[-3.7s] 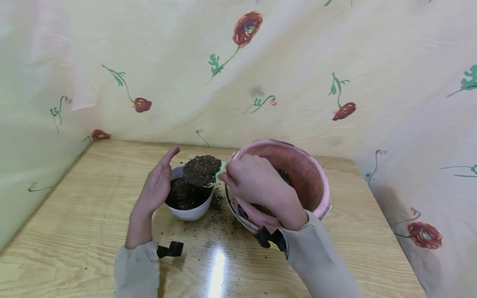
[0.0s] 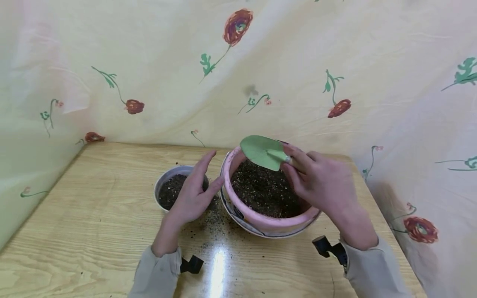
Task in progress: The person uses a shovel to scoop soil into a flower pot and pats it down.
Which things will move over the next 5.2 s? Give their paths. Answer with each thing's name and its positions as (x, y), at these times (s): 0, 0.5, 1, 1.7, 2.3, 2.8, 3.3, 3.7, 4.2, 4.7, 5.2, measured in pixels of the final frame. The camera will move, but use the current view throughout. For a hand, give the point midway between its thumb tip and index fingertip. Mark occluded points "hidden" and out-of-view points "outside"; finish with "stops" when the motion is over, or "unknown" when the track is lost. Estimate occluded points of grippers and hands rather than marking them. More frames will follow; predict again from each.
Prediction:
small green garden shovel: (271, 154) (282, 163) (283, 169) (274, 186) (270, 189) (265, 191) (260, 188) (261, 181) (265, 180) (269, 183) (276, 185)
left hand: (227, 163) (245, 170) (245, 176) (246, 185) (245, 182) unknown
right hand: (290, 156) (305, 168) (304, 171) (297, 189) (293, 193) (282, 195) (276, 192) (280, 187) (285, 187) (291, 192) (300, 194)

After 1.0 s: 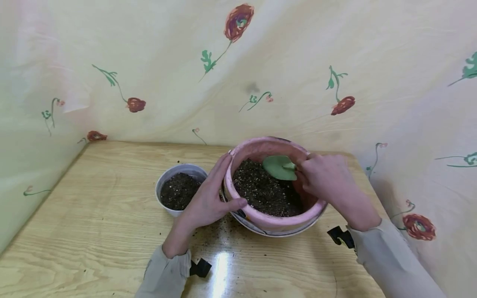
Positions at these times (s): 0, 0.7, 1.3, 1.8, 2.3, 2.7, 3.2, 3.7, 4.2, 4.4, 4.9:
small green garden shovel: (285, 167) (276, 185) (272, 188) (267, 190) (261, 186) (262, 180) (267, 179) (270, 182) (277, 183) (277, 180) (274, 180)
right hand: (307, 170) (300, 188) (296, 192) (284, 194) (278, 190) (282, 186) (287, 185) (294, 191) (302, 193) (302, 191) (297, 192)

